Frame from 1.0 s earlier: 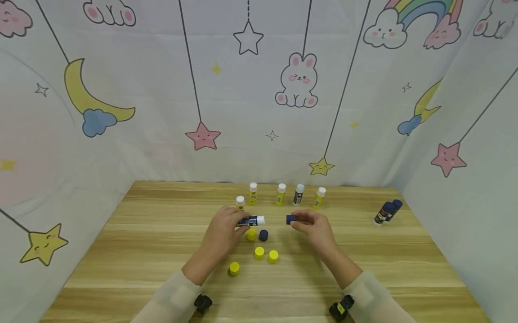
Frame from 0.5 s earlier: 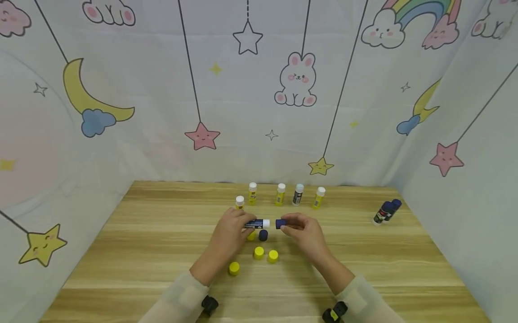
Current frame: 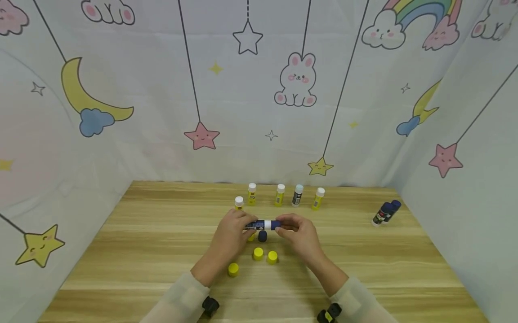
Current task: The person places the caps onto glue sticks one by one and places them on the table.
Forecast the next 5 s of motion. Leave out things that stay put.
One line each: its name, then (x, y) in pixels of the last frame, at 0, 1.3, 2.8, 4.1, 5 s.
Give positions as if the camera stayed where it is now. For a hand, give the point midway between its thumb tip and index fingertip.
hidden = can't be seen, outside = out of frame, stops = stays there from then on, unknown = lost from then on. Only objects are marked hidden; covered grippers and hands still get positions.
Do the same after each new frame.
dark blue glue stick: (257, 225) (260, 223) (261, 225) (301, 221) (362, 219)
dark blue cap: (276, 225) (276, 223) (274, 225) (318, 215) (369, 208)
left hand: (253, 224) (257, 223) (258, 226) (245, 218) (237, 209)
right hand: (272, 223) (272, 220) (270, 223) (309, 213) (359, 206)

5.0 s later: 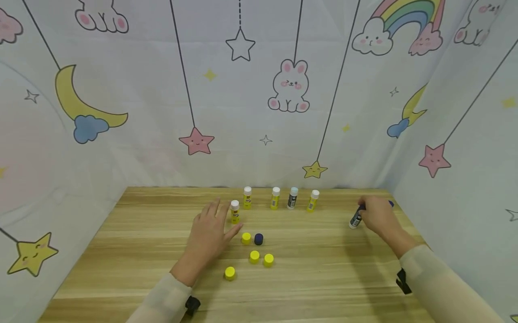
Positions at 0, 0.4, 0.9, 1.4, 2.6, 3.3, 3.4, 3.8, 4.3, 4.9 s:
left hand: (232, 212) (231, 213) (233, 213) (241, 215) (258, 237) stops
right hand: (352, 206) (358, 205) (359, 204) (325, 202) (288, 199) stops

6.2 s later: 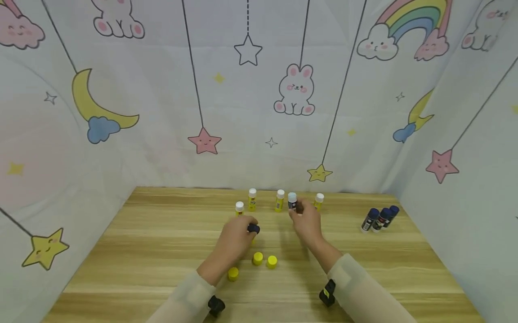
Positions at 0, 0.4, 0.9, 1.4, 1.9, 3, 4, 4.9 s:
dark blue glue stick: (292, 203) (290, 207) (284, 214) (281, 221) (277, 229) (270, 230) stops
left hand: (253, 228) (249, 225) (243, 224) (241, 221) (242, 223) (248, 226) (252, 228) (256, 228)
right hand: (286, 204) (284, 207) (279, 214) (275, 222) (274, 228) (269, 230) stops

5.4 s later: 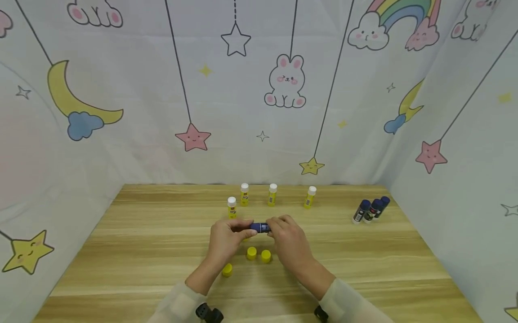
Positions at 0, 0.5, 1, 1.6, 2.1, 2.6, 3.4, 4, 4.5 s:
dark blue glue stick: (265, 228) (265, 227) (266, 227) (268, 230) (286, 230) (315, 227) (348, 216) stops
dark blue cap: (255, 227) (254, 226) (255, 226) (261, 226) (279, 224) (321, 216) (352, 204) stops
left hand: (251, 225) (251, 224) (251, 225) (260, 224) (256, 223) (235, 214) (214, 207) (214, 209) (220, 208)
right hand: (263, 226) (264, 226) (263, 226) (257, 226) (273, 225) (310, 215) (343, 203) (346, 202) (331, 208)

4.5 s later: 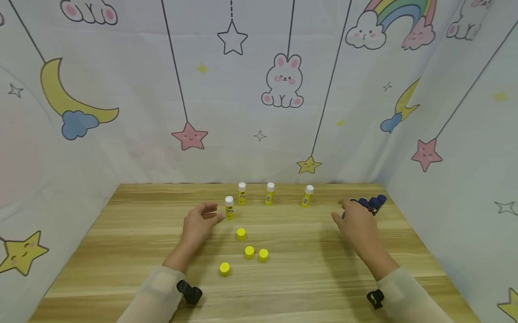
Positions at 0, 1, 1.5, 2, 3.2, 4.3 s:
yellow cap: (263, 255) (263, 255) (263, 255) (263, 255) (263, 255) (266, 235)
left hand: (217, 208) (227, 205) (228, 206) (227, 205) (222, 212) (225, 218)
right hand: (329, 208) (283, 227) (274, 229) (271, 230) (256, 252) (259, 235)

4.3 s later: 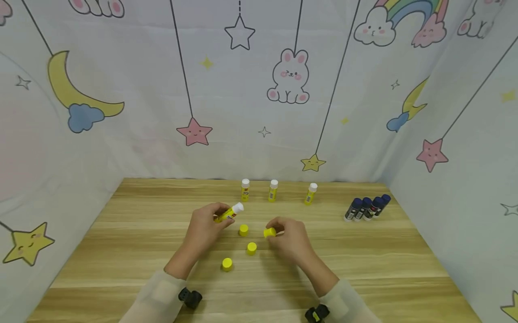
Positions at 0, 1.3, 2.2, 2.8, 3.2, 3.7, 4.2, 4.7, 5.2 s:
yellow glue stick: (230, 214) (243, 220) (247, 221) (249, 223) (252, 224) (254, 226) (256, 226) stops
yellow cap: (270, 232) (266, 220) (264, 220) (264, 222) (266, 224) (267, 225) (268, 226) (269, 227) (278, 222)
left hand: (229, 215) (238, 221) (244, 221) (246, 223) (249, 226) stops
right hand: (263, 232) (262, 218) (259, 219) (259, 221) (260, 223) (262, 224) (262, 224) (263, 224) (273, 221)

